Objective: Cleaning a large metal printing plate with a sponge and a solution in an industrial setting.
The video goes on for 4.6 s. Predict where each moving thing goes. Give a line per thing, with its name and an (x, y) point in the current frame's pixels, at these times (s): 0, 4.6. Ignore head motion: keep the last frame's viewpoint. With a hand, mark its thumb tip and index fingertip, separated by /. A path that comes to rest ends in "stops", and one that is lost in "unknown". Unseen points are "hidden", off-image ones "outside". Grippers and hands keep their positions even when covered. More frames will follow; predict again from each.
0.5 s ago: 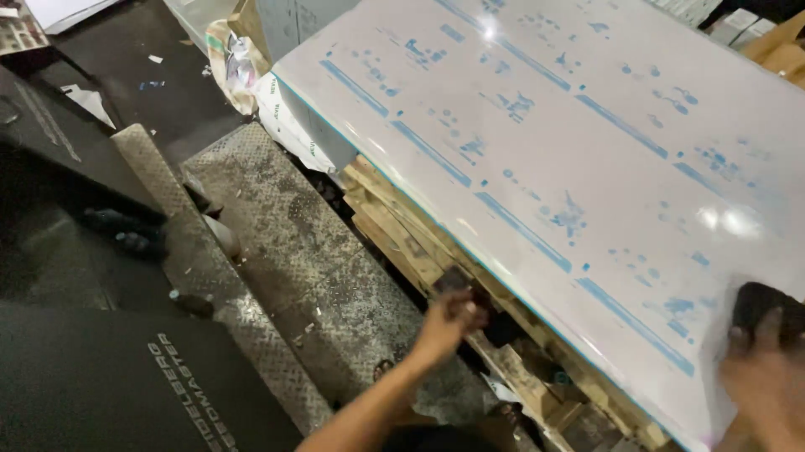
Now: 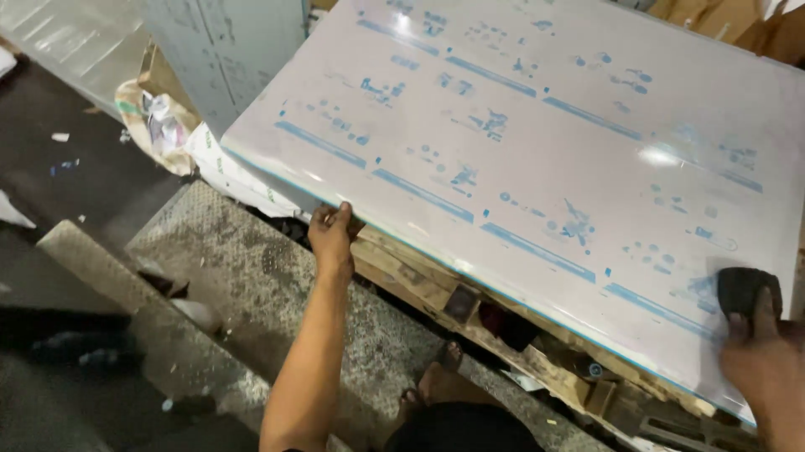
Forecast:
large metal printing plate with blue images: (526, 141) (558, 176)
black sponge: (748, 295) (652, 329)
left hand: (343, 209)/(340, 210) (274, 174)/(277, 154)
right hand: (728, 322)/(756, 301) (628, 334)/(654, 336)

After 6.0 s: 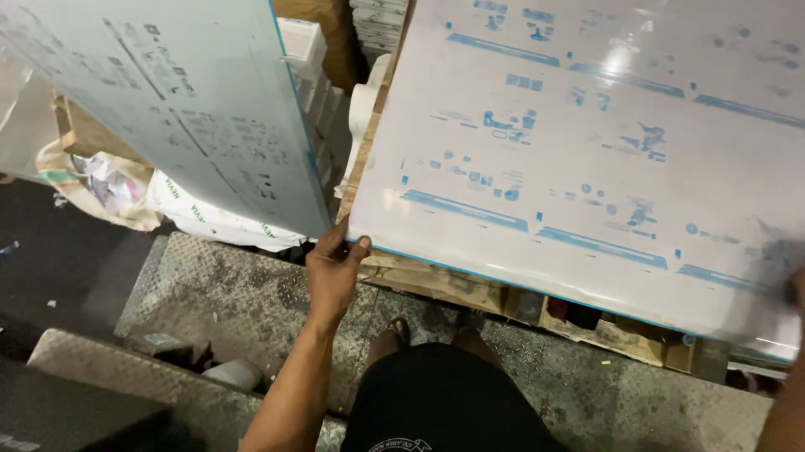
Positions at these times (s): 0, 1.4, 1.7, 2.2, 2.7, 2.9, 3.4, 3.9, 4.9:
large metal printing plate with blue images: (686, 144) (690, 122) (680, 134) (668, 129) (666, 144) (666, 136) (676, 132) (653, 151) (701, 126)
black sponge: hidden hidden (518, 94) (564, 111) (647, 76) (673, 66) (409, 140) outside (360, 61)
left hand: (365, 241)/(352, 216) (393, 246)/(353, 197) (393, 244)/(353, 195) (386, 243)/(341, 191) (380, 262)/(337, 207) (387, 268)/(340, 212) (393, 265)/(349, 208) (322, 157)/(329, 169) (368, 144)/(372, 154)

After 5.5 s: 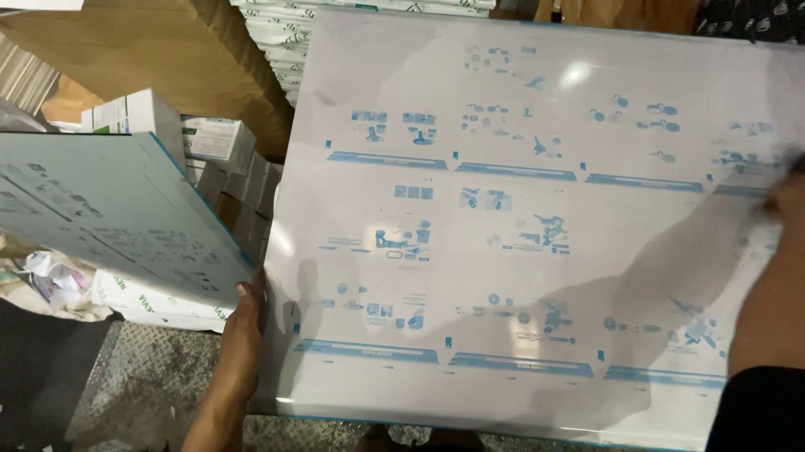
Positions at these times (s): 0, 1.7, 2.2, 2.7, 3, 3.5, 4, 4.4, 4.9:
large metal printing plate with blue images: (587, 226) (578, 238) (575, 241) (567, 250) (590, 245) (581, 234) (551, 231) (587, 241) (588, 250)
black sponge: (797, 171) hidden hidden hidden (449, 54) (546, 24) (552, 39) (268, 60) (294, 107)
left hand: (240, 283)/(258, 273) (235, 282)/(242, 289) (237, 230)/(243, 240) (205, 217)/(243, 211) (239, 216)/(275, 205) (239, 215)/(270, 205) (228, 221)/(263, 209) (252, 214)/(286, 204) (243, 217)/(278, 207)

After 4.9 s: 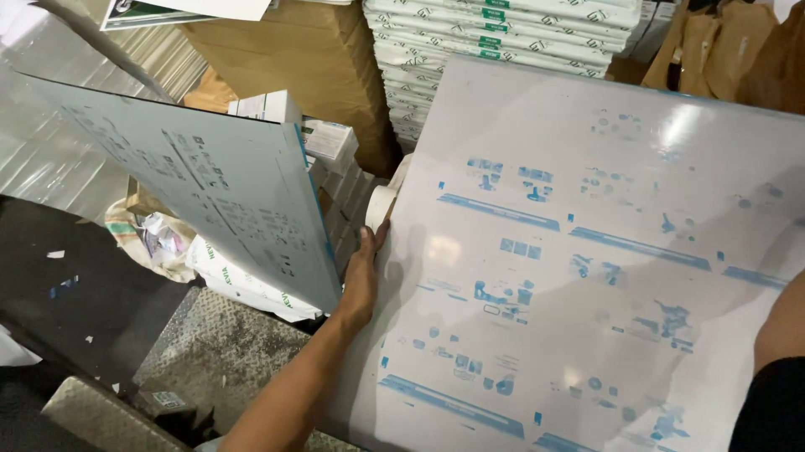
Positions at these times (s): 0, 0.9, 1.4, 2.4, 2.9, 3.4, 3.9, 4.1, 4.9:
large metal printing plate with blue images: (711, 326) (680, 302) (658, 285) (703, 325) (699, 312) (696, 299) (692, 287) (752, 297) outside
black sponge: (414, 134) (451, 230) (607, 63) (374, 378) outside outside outside outside outside
left hand: (363, 229)/(387, 223) (302, 218)/(348, 221) (348, 393)/(358, 396) (315, 380)/(326, 373) unknown
right hand: (710, 82)/(726, 79) (465, 226)/(459, 220) (607, 103)/(613, 91) (393, 391)/(354, 373) outside outside outside outside outside

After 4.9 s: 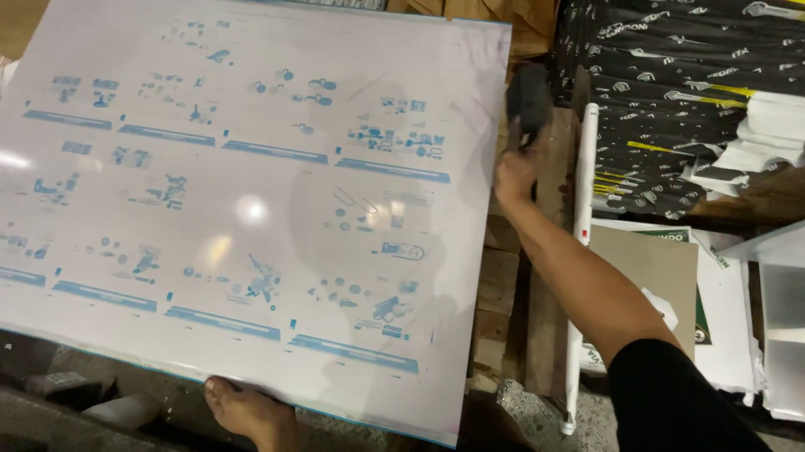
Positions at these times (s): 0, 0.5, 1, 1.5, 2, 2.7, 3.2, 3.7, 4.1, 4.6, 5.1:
large metal printing plate with blue images: (204, 191) (210, 193) (196, 201) (203, 191) (195, 203) (182, 211) (187, 189) (188, 200) (167, 214) (144, 226) (151, 221)
black sponge: (528, 100) (333, 27) (510, 51) (462, 42) (430, 251) (484, 184) (465, 147) (451, 120) (430, 337) (437, 399) (303, 361)
left hand: (205, 386)/(214, 364) (210, 397)/(229, 384) (196, 399)/(209, 387) (199, 390)/(213, 381) (206, 380)/(221, 371) (234, 382)/(250, 361) (294, 385)/(298, 384) (297, 397)/(297, 395) (292, 375)/(293, 380) (223, 364)/(228, 360) (226, 362)/(236, 356)
right hand: (518, 125)/(531, 109) (368, 27)/(330, 7) (540, 52)/(501, 39) (489, 64)/(468, 32) (457, 273)/(430, 240) (495, 203)/(501, 180) unknown

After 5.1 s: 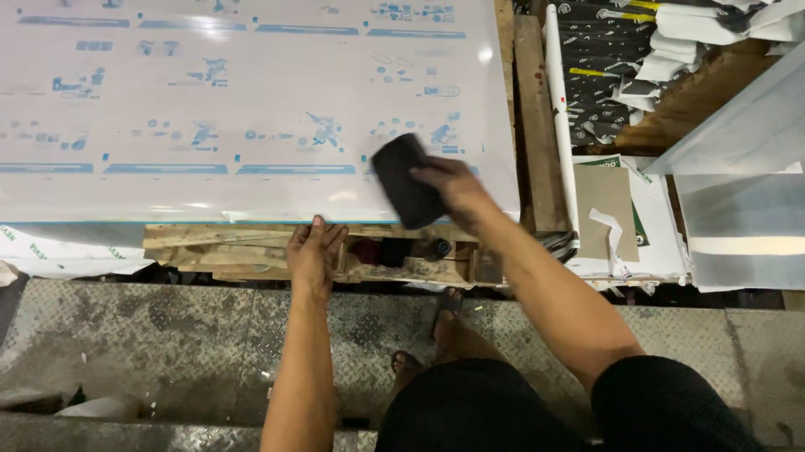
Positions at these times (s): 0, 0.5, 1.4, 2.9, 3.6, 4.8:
large metal printing plate with blue images: (245, 69) (253, 75) (263, 78) (275, 96) (278, 101) hidden
black sponge: (410, 181) (557, 145) (442, 113) outside outside outside
left hand: (317, 219)/(321, 219) (159, 241)/(165, 229) (173, 227)/(156, 219) (187, 247)/(165, 233) (192, 272)/(165, 261) unknown
right hand: (415, 171)/(410, 167) (549, 145)/(559, 142) (435, 117)/(450, 110) (454, 2)/outside outside outside

